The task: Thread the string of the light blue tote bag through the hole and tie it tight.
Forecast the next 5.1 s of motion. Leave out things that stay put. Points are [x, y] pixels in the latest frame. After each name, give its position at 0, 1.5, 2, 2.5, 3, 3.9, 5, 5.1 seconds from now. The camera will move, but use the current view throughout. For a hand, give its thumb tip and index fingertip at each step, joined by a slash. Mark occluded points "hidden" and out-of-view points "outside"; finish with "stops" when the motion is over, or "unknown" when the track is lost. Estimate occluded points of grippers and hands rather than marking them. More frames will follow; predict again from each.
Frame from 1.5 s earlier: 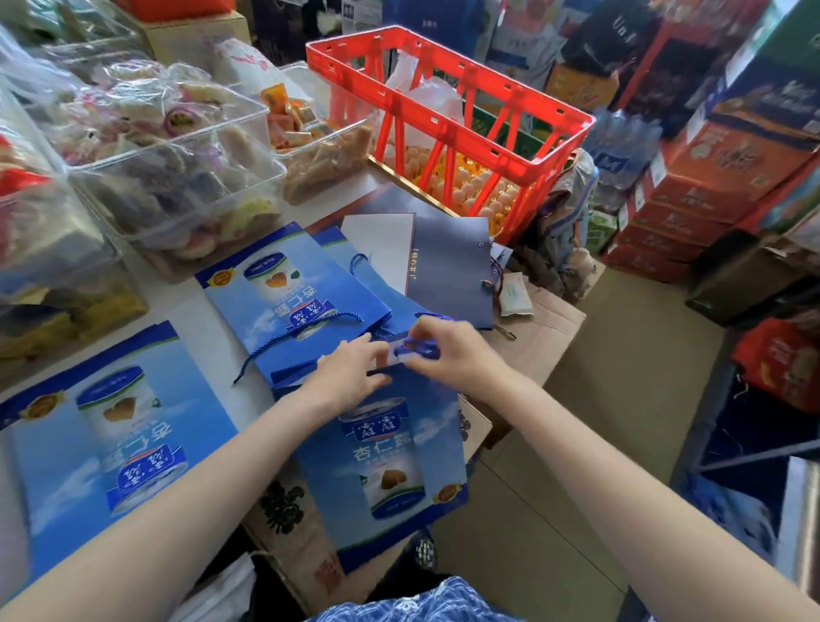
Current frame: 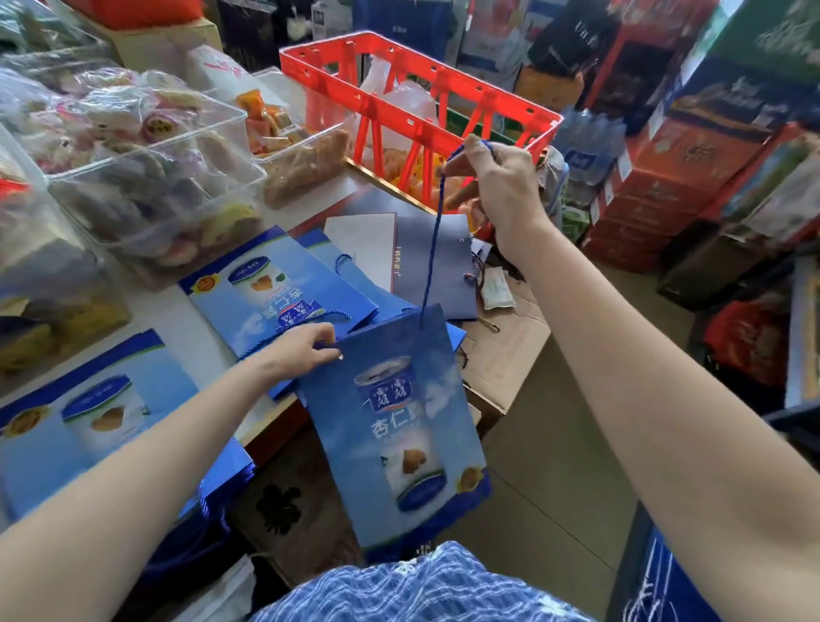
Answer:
light blue paper tote bag: [397, 430] [392, 392] [389, 391] [388, 391] [389, 398] [373, 434] [336, 431] [342, 430]
blue handle cord: [436, 231] [400, 285] [389, 290] [385, 289] [388, 290] hidden [357, 378] [357, 383]
left hand: [340, 353]/[327, 351] [339, 315]/[334, 317] [340, 316]/[336, 315] [339, 320]/[336, 321] [346, 326]/[341, 327] [358, 393]/[346, 372] [310, 388]/[298, 382] [311, 383]/[299, 377]
right hand: [471, 140]/[450, 171] [370, 334]/[367, 329] [365, 337]/[357, 330] [365, 338]/[357, 334] [361, 339]/[355, 335] [356, 364]/[352, 375] [376, 358]/[371, 352] [378, 371]/[373, 370]

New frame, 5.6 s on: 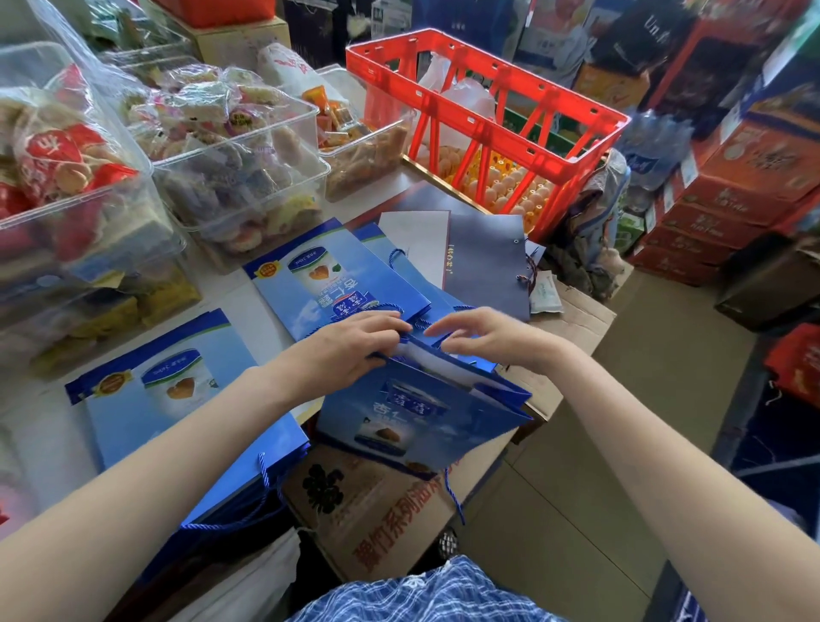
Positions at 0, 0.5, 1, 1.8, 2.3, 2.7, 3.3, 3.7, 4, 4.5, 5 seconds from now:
light blue paper tote bag: [413, 410] [436, 444] [367, 477] [356, 474] [327, 466] [340, 462] [348, 453] [352, 456] [352, 460] [357, 463] [366, 450]
blue handle cord: [410, 406] [404, 441] [398, 480] [400, 390] [408, 370] [392, 434] [394, 408] [394, 421] [394, 430] hidden hidden
left hand: [382, 360]/[381, 360] [386, 378]/[390, 375] [414, 446]/[385, 415] [350, 393]/[362, 376] [339, 379]/[331, 365] [347, 385]/[343, 381] [356, 370]/[365, 363] [361, 377]/[368, 377] [363, 386]/[370, 387] [373, 388]/[379, 394] [372, 387]/[376, 390]
right hand: [441, 342]/[423, 337] [449, 404]/[475, 404] [399, 410]/[384, 417] [472, 365]/[469, 370] [469, 310]/[480, 319] [413, 393]/[404, 398] [401, 378]/[397, 377] [392, 385]/[391, 386] [390, 392]/[391, 392] [402, 390]/[407, 401] [392, 395]/[402, 351]

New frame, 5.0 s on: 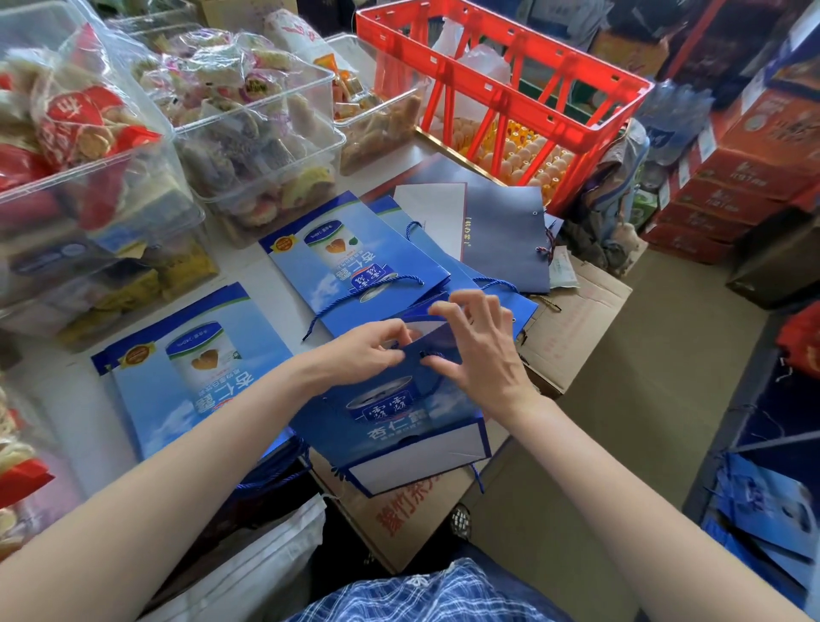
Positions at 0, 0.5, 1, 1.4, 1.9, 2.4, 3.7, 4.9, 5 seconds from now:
light blue paper tote bag: [397, 413] [399, 412] [406, 411] [411, 413] [416, 405] [409, 406] [447, 426] [429, 420] [437, 418]
blue handle cord: hidden hidden hidden hidden hidden [431, 410] [391, 423] [370, 432] [381, 427]
left hand: [402, 353]/[407, 354] [432, 356]/[432, 361] [419, 330]/[418, 335] [432, 329]/[438, 338] [363, 338]/[367, 338] [348, 339]/[355, 341] [399, 357]/[394, 361] [425, 329]/[417, 335] [421, 328]/[424, 329]
right hand: [421, 361]/[431, 316] [430, 369]/[449, 349] [435, 355]/[448, 346] [434, 347]/[433, 338] [454, 356]/[466, 354] [439, 376]/[445, 397] [445, 341]/[442, 347] [424, 341]/[425, 336] [435, 336]/[437, 332]

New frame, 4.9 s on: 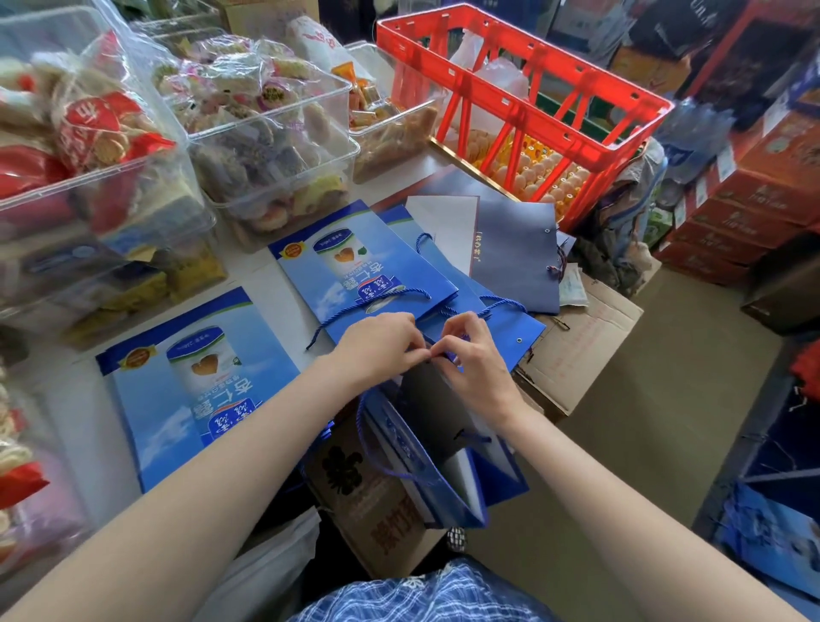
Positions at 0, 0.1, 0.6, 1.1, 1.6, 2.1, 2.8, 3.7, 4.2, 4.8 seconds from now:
light blue paper tote bag: [429, 442] [438, 440] [451, 439] [456, 434] [451, 435] [456, 432] [452, 427] [451, 423] [458, 417] [452, 420]
blue handle cord: [369, 451] [380, 447] [395, 434] [412, 421] [407, 432] [409, 427] [408, 422] [448, 329] [447, 343] [469, 332]
left hand: [430, 349]/[421, 354] [426, 346]/[428, 348] [464, 347]/[444, 348] [444, 346]/[443, 341] [439, 347]/[439, 341] [440, 340]/[438, 333] [436, 340]/[434, 336] [450, 334]/[447, 329] [435, 337]/[442, 325] [420, 343]/[437, 327]
right hand: [428, 360]/[429, 355] [439, 356]/[441, 352] [456, 374]/[450, 369] [471, 344]/[463, 340] [440, 339]/[437, 331] [451, 346]/[443, 340] [442, 336]/[437, 330] [465, 314]/[462, 304] [455, 354]/[425, 342] [498, 321]/[497, 320]

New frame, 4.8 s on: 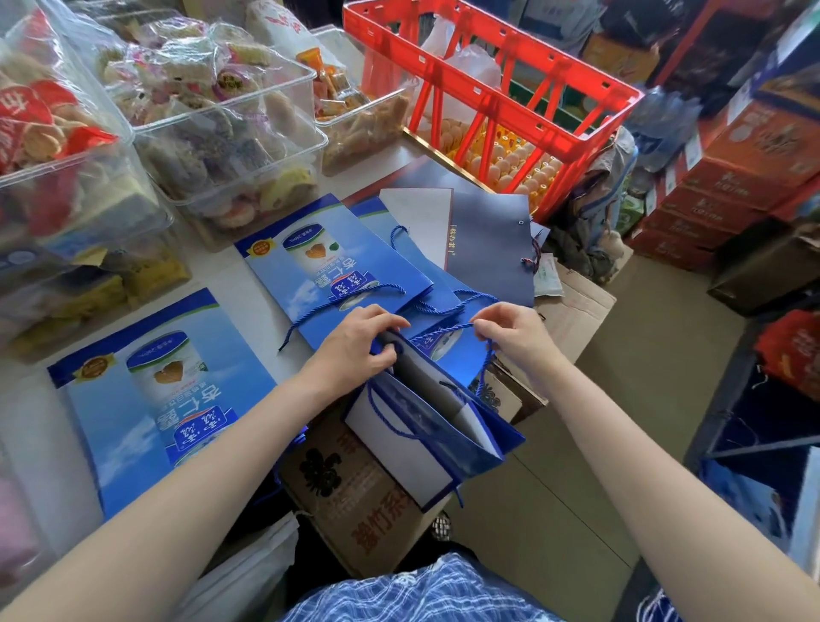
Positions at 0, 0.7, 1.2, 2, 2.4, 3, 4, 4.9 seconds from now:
light blue paper tote bag: [427, 421] [434, 416] [428, 414] [428, 409] stops
blue handle cord: [442, 331] hidden hidden hidden hidden hidden [470, 317] [461, 384]
left hand: [392, 343]/[409, 327] [419, 348]/[429, 343] [476, 329]/[466, 377] [460, 360]/[457, 357] [460, 356]/[459, 350] [462, 346]/[462, 342] [431, 343]/[441, 329] [419, 366]/[443, 360]
right hand: [471, 319]/[470, 318] [457, 360]/[458, 354] [478, 331]/[480, 326] [465, 353]/[462, 349] [473, 355]/[462, 352] [468, 360]/[468, 330] [488, 338]/[480, 326] [461, 371]/[457, 375]

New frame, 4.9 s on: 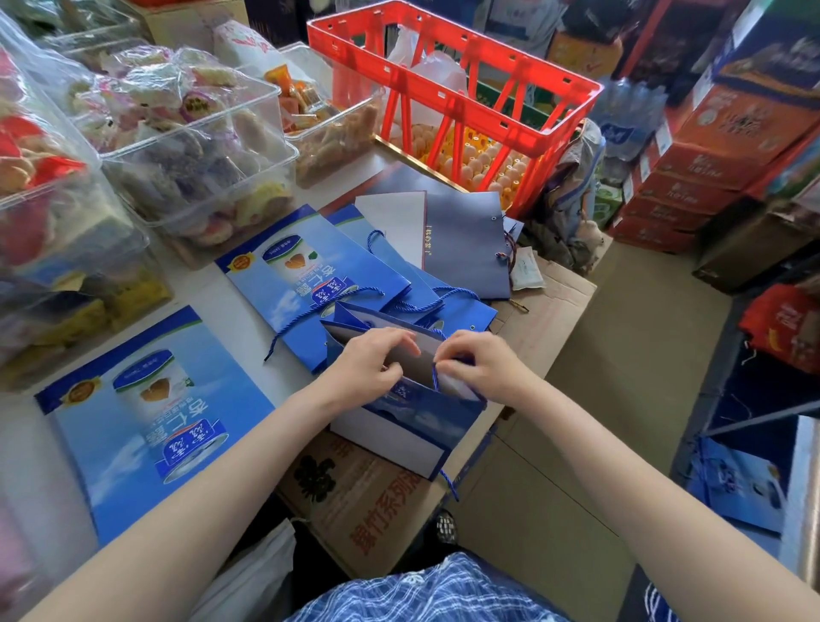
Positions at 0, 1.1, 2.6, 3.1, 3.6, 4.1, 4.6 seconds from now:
blue handle cord: [436, 376] [429, 351] [438, 352] [440, 340] [423, 340] [363, 396] [295, 395]
left hand: [394, 362]/[418, 355] [430, 352]/[431, 364] [439, 349]/[437, 345] [432, 348]/[428, 348] [377, 343]/[340, 327] [366, 332]/[351, 343] [344, 345]/[311, 345]
right hand: [435, 364]/[431, 368] [435, 337]/[438, 329] [436, 363]/[431, 336] [451, 334]/[454, 307] [424, 331]/[406, 318] [409, 353]/[399, 332] [448, 293]/[450, 268]

